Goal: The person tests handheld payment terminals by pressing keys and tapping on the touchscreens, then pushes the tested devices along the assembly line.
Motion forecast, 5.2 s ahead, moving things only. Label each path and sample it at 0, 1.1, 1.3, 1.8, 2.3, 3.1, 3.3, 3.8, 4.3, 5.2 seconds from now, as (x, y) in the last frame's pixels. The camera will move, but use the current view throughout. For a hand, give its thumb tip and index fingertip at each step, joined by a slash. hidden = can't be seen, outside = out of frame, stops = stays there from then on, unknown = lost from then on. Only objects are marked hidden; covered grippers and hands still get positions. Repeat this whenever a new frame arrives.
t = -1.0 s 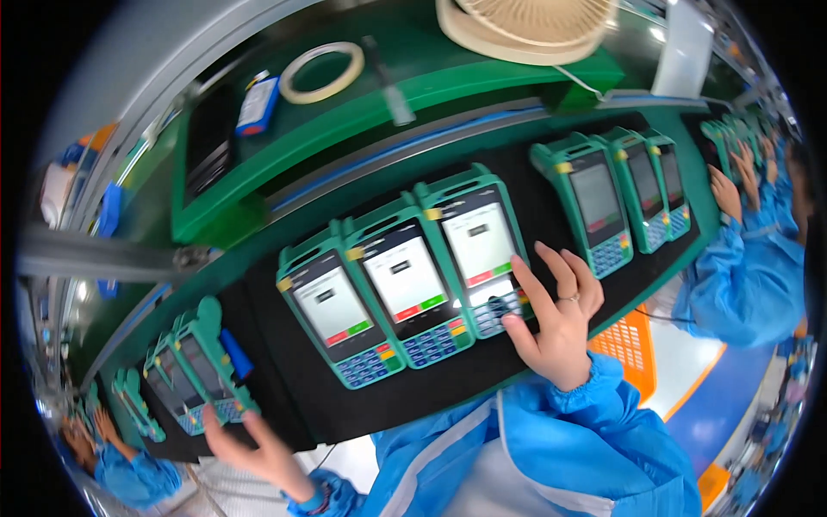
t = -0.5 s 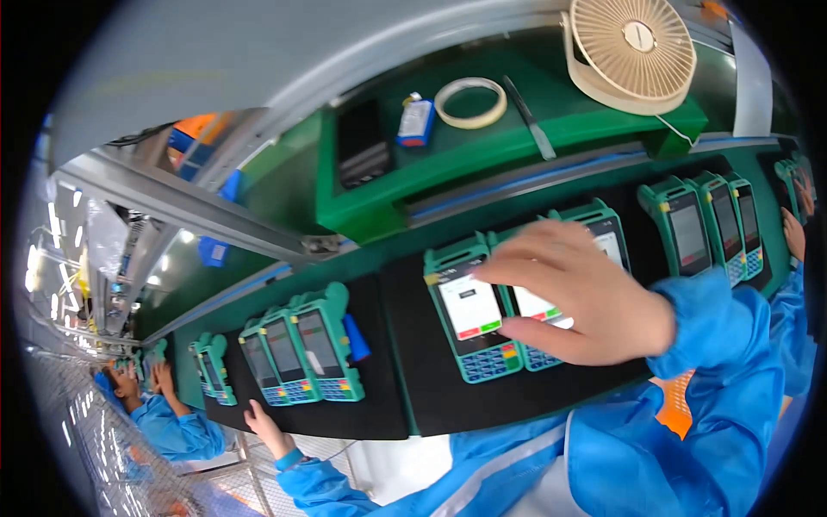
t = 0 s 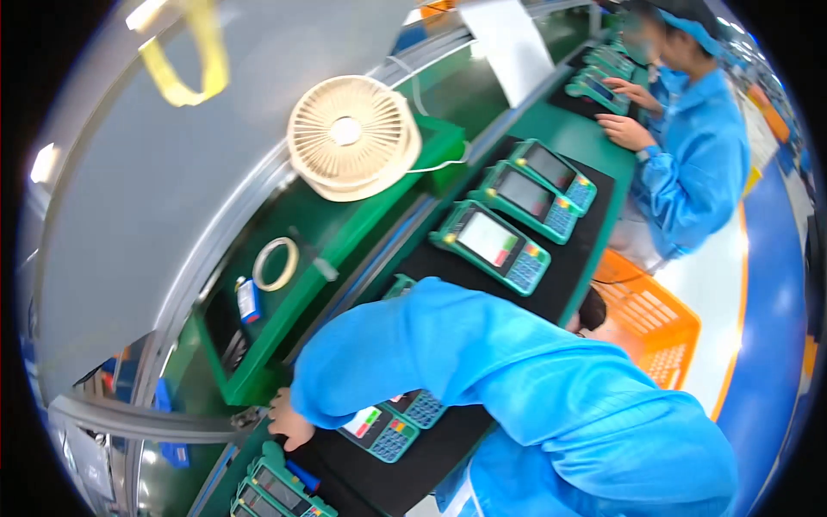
green payment terminal: (287, 489) (287, 489) (287, 489) (287, 489) (305, 485) (352, 418) (374, 402) (379, 403) stops
green payment terminal: (258, 504) (258, 504) (258, 504) (258, 504) (284, 508) (345, 440) (345, 440) (348, 442) (343, 440) (340, 438)
green payment terminal: outside outside outside outside outside (316, 476) (315, 472) (296, 473) stops
black mat: (329, 498) (343, 513) outside outside (362, 516) (391, 478) stops
left hand: outside outside outside outside outside (390, 512)/(336, 501) (380, 495)/(342, 481) (366, 483)/(325, 465) (374, 471)/(323, 455) (380, 458)/(320, 458)
right hand: (291, 452)/(278, 431) (305, 436)/(282, 430) (307, 432)/(280, 425) (294, 441)/(279, 437) (297, 446)/(280, 432) (408, 400)/(345, 377) (434, 419)/(397, 384) (429, 419)/(393, 378) (428, 425)/(390, 370) (415, 438)/(390, 368)

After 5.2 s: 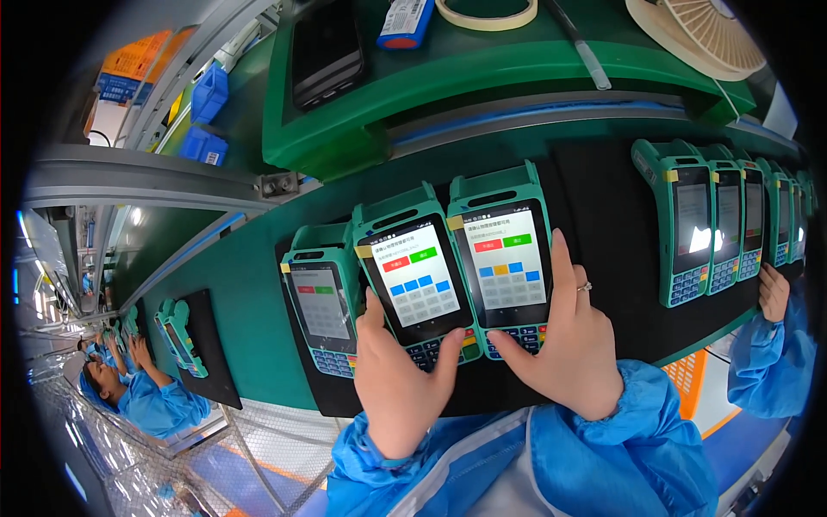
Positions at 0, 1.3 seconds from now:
left hand: (449, 334)/(371, 294) (413, 362)/(369, 296)

